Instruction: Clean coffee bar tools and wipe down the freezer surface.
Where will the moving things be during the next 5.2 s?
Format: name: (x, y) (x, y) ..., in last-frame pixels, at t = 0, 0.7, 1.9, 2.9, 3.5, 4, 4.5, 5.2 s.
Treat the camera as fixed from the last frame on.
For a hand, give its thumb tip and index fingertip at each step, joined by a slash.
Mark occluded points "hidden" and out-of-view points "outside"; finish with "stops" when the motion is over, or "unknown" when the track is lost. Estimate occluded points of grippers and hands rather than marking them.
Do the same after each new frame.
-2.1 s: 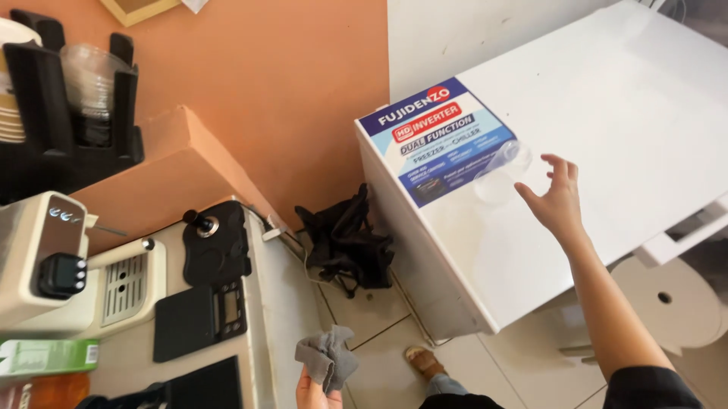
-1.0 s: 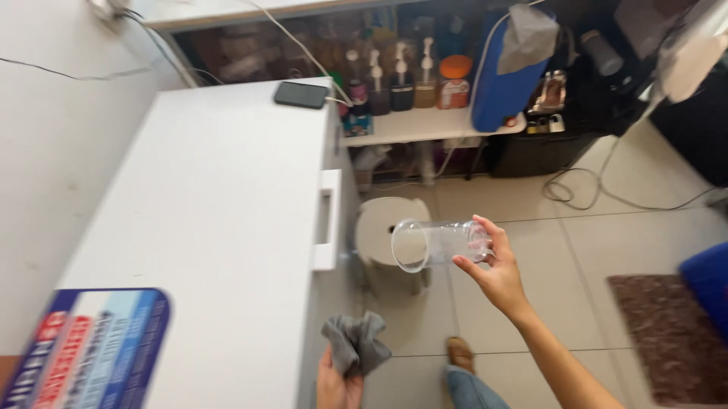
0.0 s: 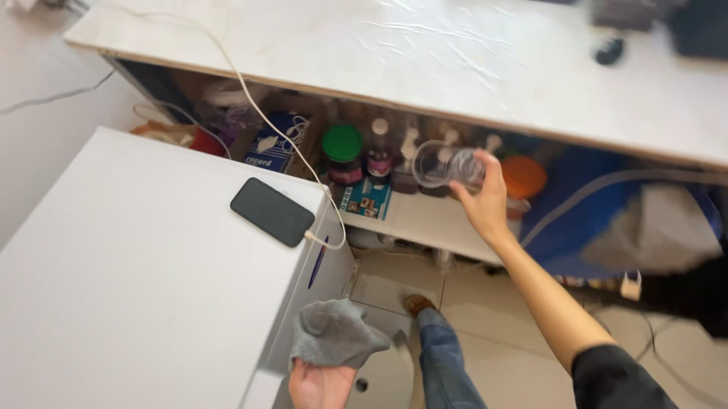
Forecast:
gray cleaning cloth: (336, 334) (327, 311) (274, 376) (266, 348) (292, 321) (299, 328) (293, 334) (307, 217)
black smartphone with charging cable: (272, 211) (272, 211) (313, 67) (255, 88) stops
crumpled white tissue: hidden hidden (307, 52) (307, 52) (307, 52) (266, 56) (235, 72) (235, 72)
left hand: (292, 348)/(320, 310) (302, 355)/(306, 316) outside/(250, 377) (244, 384)/(243, 344) (286, 342)/(288, 318) (293, 351)/(292, 331) (289, 361)/(284, 338) (282, 331)/(265, 321)
right hand: (450, 186)/(479, 156) (394, 133)/(397, 131) (317, 97)/(337, 35) (279, 117)/(268, 108) (281, 235)/(276, 229) (300, 63)/(299, 66) (307, 42)/(305, 42) (292, 202)/(288, 216)

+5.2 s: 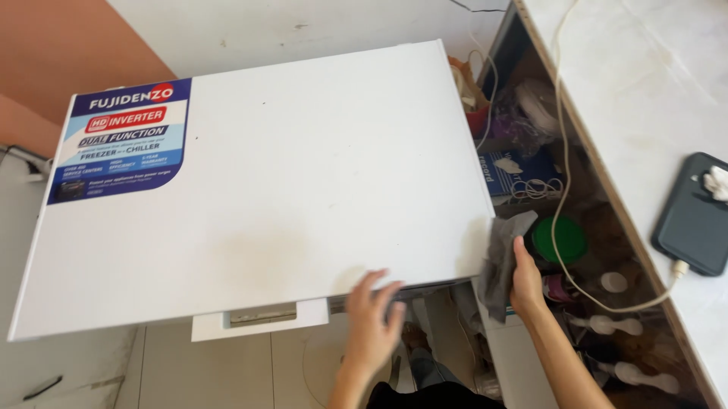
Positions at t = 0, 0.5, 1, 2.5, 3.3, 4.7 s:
gray cleaning cloth: (504, 259) (455, 192) (397, 213) (429, 177) (429, 177) (463, 101)
round beige plastic stool: (348, 357) (348, 357) (348, 357) (445, 381) (439, 408) hidden
left hand: (400, 307)/(400, 286) (256, 335)/(261, 324) (256, 324)/(261, 315) (392, 378)/(383, 355) unknown
right hand: (514, 238)/(490, 237) (421, 196)/(437, 169) (391, 216)/(385, 193) (508, 369)/(503, 372) (459, 244)/(457, 218) (440, 112)/(446, 91)

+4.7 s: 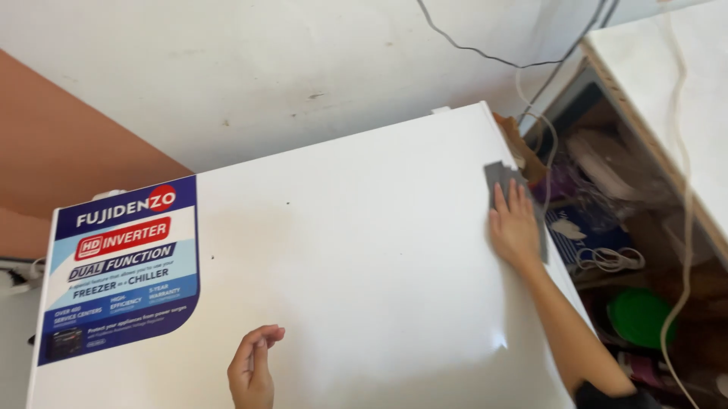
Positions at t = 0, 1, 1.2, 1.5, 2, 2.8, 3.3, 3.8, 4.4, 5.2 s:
gray cleaning cloth: (512, 204) (346, 212) (445, 140) (391, 148) (349, 228) (452, 119) (367, 234) (398, 284) (431, 315) (390, 367)
left hand: (264, 333)/(278, 325) (308, 237)/(321, 231) (258, 284)/(272, 274) (246, 355)/(257, 342) (253, 366)/(266, 351) outside outside outside outside/(242, 408) outside
right hand: (485, 217)/(490, 191) (351, 224)/(338, 196) (444, 164)/(437, 142) (372, 160)/(375, 131) (357, 214)/(339, 207) (433, 142)/(429, 149) (391, 244)/(380, 240) (409, 296)/(400, 276) (409, 340)/(419, 313) (344, 397)/(374, 363)

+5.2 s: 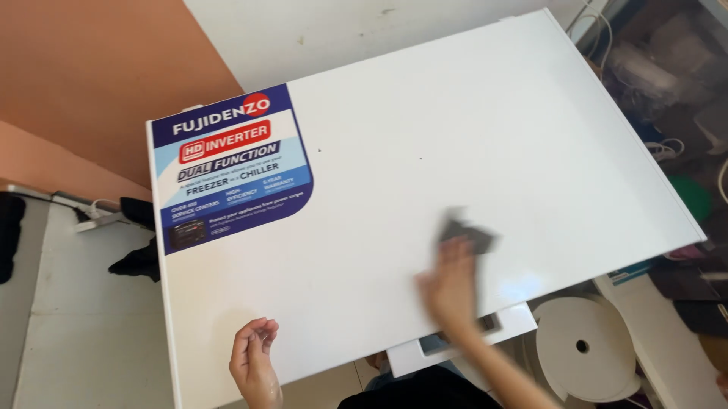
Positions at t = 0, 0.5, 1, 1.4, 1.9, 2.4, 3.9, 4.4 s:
gray cleaning cloth: (465, 244) (555, 159) (350, 206) (317, 105) (347, 119) (291, 170) (266, 354) (214, 309)
left hand: (253, 334)/(265, 322) (232, 367)/(242, 355) (175, 298)/(175, 288) (190, 281)/(197, 278) (185, 269)/(195, 270) (196, 280)/(204, 273) (133, 344)/(139, 333) (162, 330)/(170, 321)
right hand: (426, 275)/(452, 241) (530, 167)/(542, 145) (363, 217)/(341, 195) (318, 136)/(311, 111) (346, 146)/(339, 116) (298, 192)/(283, 163) (259, 408)/(248, 354) (223, 326)/(212, 310)

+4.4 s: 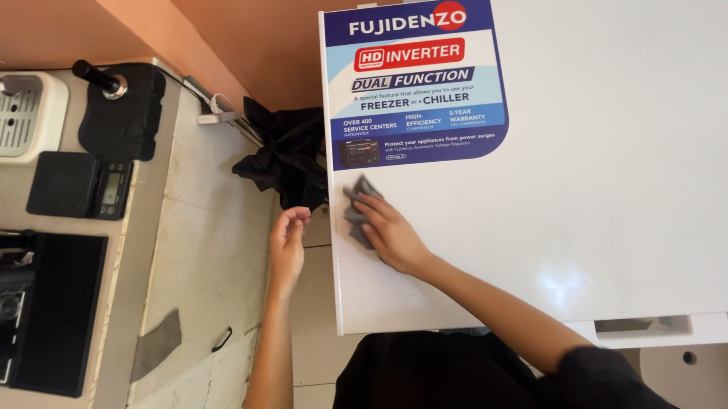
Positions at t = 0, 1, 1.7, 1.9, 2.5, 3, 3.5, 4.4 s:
gray cleaning cloth: (364, 210) (549, 264) (558, 159) (592, 163) (617, 208) (460, 246) (534, 148) (633, 45)
left hand: (299, 219)/(306, 212) (330, 217)/(337, 212) (326, 252)/(334, 245) (329, 269)/(335, 260) (402, 252)/(411, 246) (342, 269)/(346, 257) (309, 254)/(316, 240) (403, 156)/(361, 118)
right hand: (372, 230)/(360, 211) (514, 289)/(532, 255) (541, 179)/(558, 145) (554, 179)/(580, 154) (607, 241)/(608, 205) (468, 278)/(452, 246) (526, 174)/(526, 144) (605, 58)/(632, 32)

